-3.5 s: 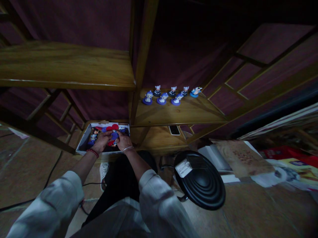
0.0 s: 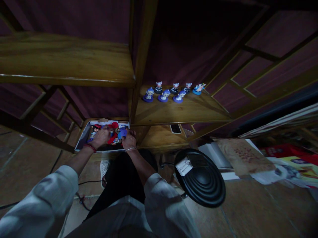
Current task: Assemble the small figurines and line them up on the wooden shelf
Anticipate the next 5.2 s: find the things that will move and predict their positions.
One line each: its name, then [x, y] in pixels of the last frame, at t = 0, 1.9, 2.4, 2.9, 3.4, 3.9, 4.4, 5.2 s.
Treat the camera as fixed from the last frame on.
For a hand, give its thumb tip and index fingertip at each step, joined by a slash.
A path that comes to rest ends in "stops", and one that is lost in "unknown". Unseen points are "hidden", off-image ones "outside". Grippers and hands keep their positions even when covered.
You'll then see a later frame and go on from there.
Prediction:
round purple figurine base: [123, 133] [117, 140] stops
right hand: [123, 137]/[125, 131] [116, 145]/[118, 139] stops

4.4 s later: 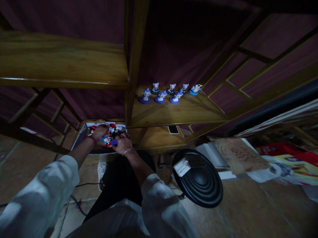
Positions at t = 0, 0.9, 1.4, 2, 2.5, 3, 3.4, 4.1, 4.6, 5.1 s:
left hand: [110, 126]/[111, 130] [119, 130]/[120, 130] [119, 132]/[119, 131] [114, 131]/[115, 129] [116, 133]/[115, 131] [115, 136]/[113, 134] [115, 141]/[115, 133] stops
right hand: [112, 147]/[116, 141] [114, 146]/[116, 141] [114, 146]/[116, 141] [114, 145]/[115, 135] [113, 143]/[116, 133] [114, 137]/[117, 130] [119, 135]/[117, 132] [119, 135]/[118, 131] [117, 137]/[116, 131] [117, 137]/[114, 133]

